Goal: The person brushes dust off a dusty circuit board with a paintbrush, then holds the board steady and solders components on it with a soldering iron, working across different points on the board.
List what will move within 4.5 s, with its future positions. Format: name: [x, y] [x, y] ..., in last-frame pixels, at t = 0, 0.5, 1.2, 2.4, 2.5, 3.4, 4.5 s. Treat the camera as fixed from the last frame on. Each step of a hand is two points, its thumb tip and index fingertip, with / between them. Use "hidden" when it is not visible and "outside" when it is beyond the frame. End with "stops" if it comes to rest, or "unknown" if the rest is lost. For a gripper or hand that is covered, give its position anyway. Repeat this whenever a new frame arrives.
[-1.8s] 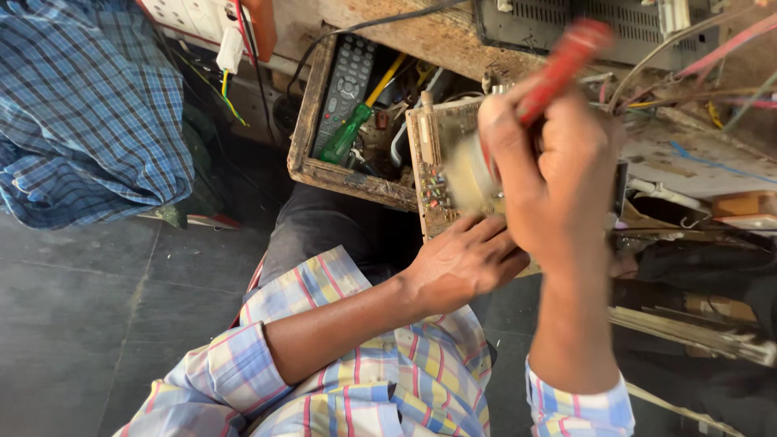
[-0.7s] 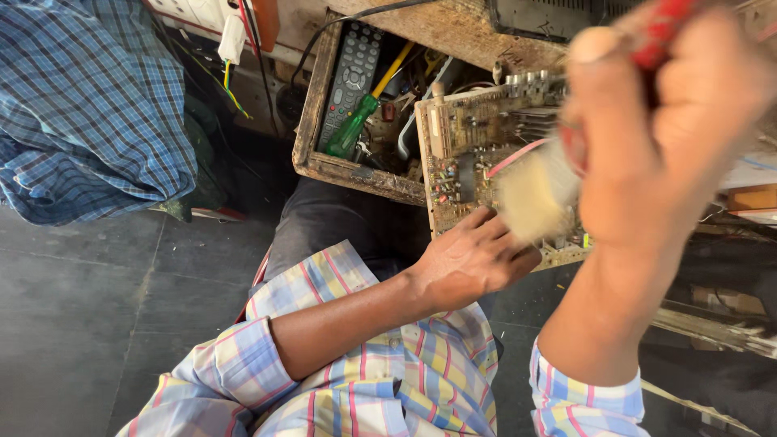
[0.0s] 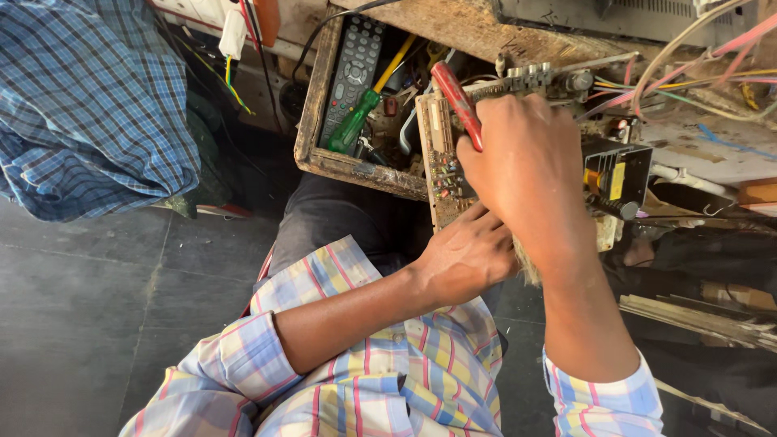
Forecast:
red-handled paintbrush: [478, 144] [465, 143] [334, 230] [325, 75] [336, 92] [495, 76] [493, 87]
dusty circuit board: [522, 161] [513, 161] [527, 172] [530, 179] [525, 175] [505, 179] [503, 188]
left hand: [495, 267]/[500, 261] [487, 273]/[487, 267] [523, 284]/[541, 256] [499, 272]/[520, 250] [498, 272]/[517, 246] [499, 271]/[518, 254] [495, 273]/[516, 256]
right hand: [469, 138]/[490, 142] [459, 144]/[477, 144] [266, 194]/[353, 152] [331, 92]/[345, 80] [324, 82]/[355, 92] outside/[558, 40] outside/[513, 32]

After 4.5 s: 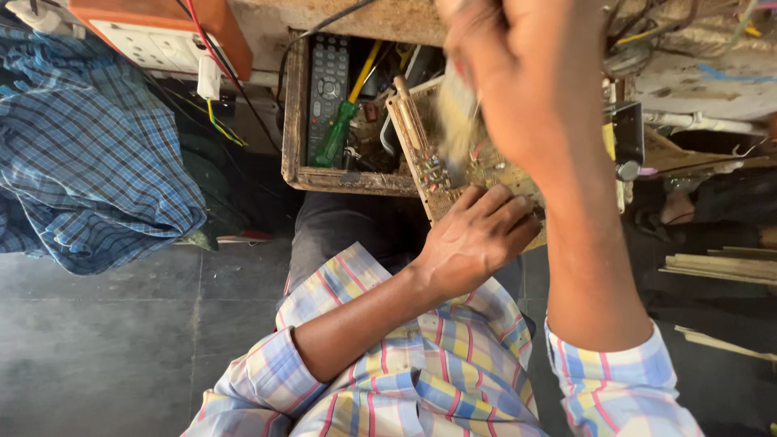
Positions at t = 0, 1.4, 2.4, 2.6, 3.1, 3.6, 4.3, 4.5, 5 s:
red-handled paintbrush: [459, 79] [605, 107] [634, 212] [623, 213] [627, 220] [627, 226] stops
dusty circuit board: [504, 164] [511, 139] [531, 150] [540, 144] [539, 146] [544, 146] stops
left hand: [510, 247]/[528, 227] [507, 246]/[527, 221] [454, 128]/[458, 88] [433, 106]/[424, 63] [437, 118]/[435, 86] stops
right hand: outside/[467, 26] [651, 47]/[641, 61] [670, 181]/[651, 199] [650, 186]/[631, 199] [660, 197]/[631, 208] [663, 208]/[627, 221] [659, 208]/[625, 223] [656, 205]/[621, 220] [655, 206]/[619, 222]

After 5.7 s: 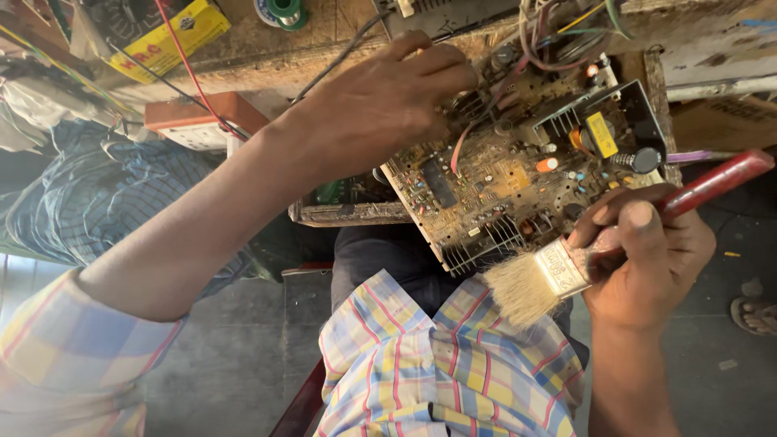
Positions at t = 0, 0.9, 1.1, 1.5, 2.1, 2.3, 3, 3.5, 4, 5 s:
red-handled paintbrush: [613, 239] [684, 230] [662, 196] [471, 159] [440, 142] [459, 146] [473, 161] [469, 140] [461, 168] [488, 174]
dusty circuit board: [518, 158] [519, 159] [507, 166] [486, 166] stops
left hand: [426, 132]/[434, 134] [426, 140]/[438, 137] [457, 154]/[444, 122] [429, 173]/[423, 147] [432, 175]/[420, 152] [435, 176]/[423, 149] [437, 181]/[426, 149] [437, 183]/[425, 151] stops
right hand: [642, 215]/[614, 239] [712, 214]/[695, 221] [689, 204]/[698, 200] [450, 170]/[468, 152] [410, 152]/[429, 141] [446, 166]/[461, 158] [458, 175]/[469, 164] [448, 157]/[466, 149] [453, 170]/[464, 153] [474, 185]/[484, 162]

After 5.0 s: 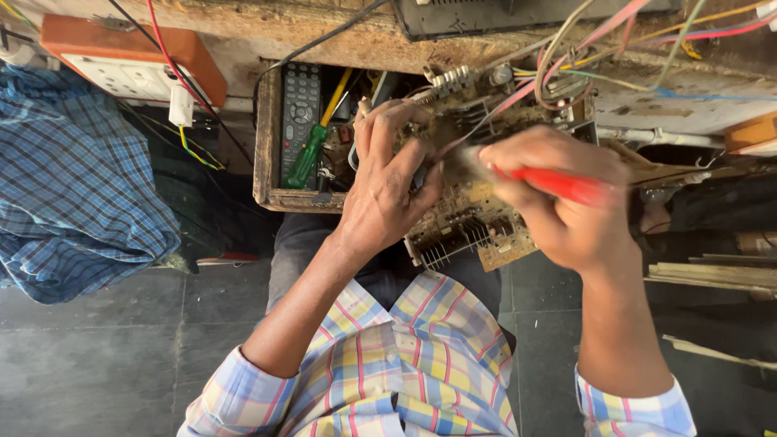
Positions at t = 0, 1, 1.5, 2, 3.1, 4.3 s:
red-handled paintbrush: [516, 172] [580, 191] [518, 238] [508, 243] [522, 165] [437, 75]
left hand: [437, 171]/[431, 148] [435, 175]/[431, 159] [442, 174]/[437, 153] [445, 174]/[437, 155] [416, 167]/[436, 131] [383, 145]/[365, 91]
right hand: [502, 181]/[513, 161] [564, 193]/[561, 182] [503, 256]/[500, 237] [494, 255]/[484, 234] [549, 124]/[534, 152] [406, 29]/[445, 71]

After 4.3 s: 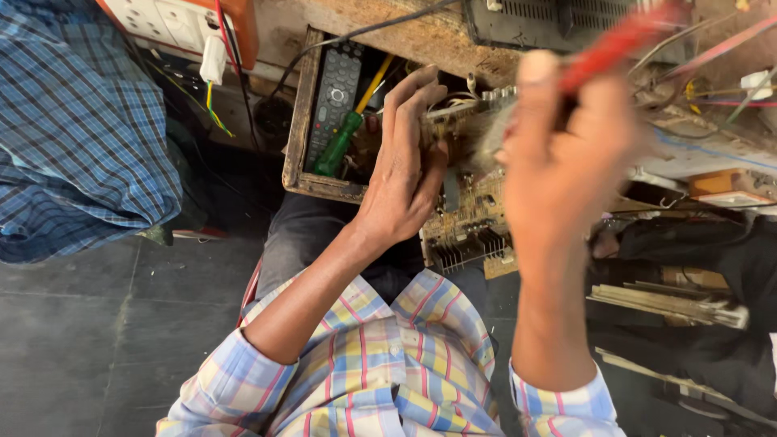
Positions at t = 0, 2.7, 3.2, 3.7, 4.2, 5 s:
dusty circuit board: [500, 176] [525, 173] stops
left hand: [434, 145]/[435, 90] [412, 143]/[395, 94] [413, 128]/[406, 84] [314, 99]/[319, 67] [230, 68]/[225, 63] [288, 153]/[274, 106]

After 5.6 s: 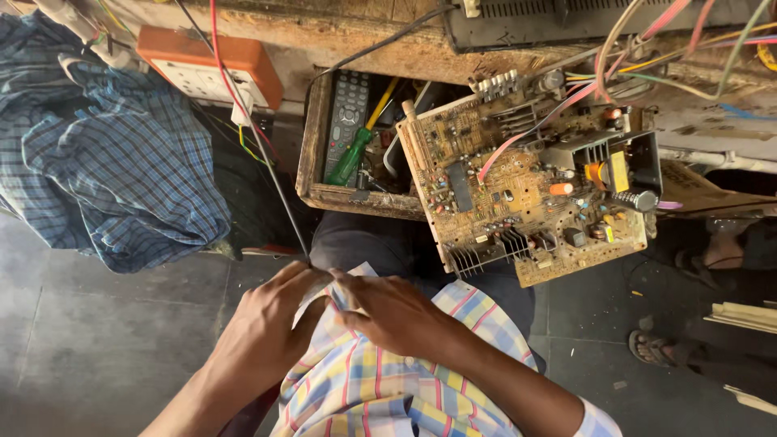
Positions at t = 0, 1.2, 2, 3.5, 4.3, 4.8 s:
pen-shaped probe with black cord: [330, 284] [310, 274] [463, 237] [497, 198] [506, 186] [505, 187]
left hand: [325, 302]/[332, 280] [155, 269]/[145, 235] [449, 322]/[423, 328] [443, 146]/[434, 110] [444, 145]/[440, 108] [446, 144]/[441, 107]
right hand: [337, 319]/[339, 286] [341, 337]/[323, 312] [448, 296]/[450, 247] [476, 187]/[485, 163] [488, 181]/[487, 158] [488, 180]/[487, 158]

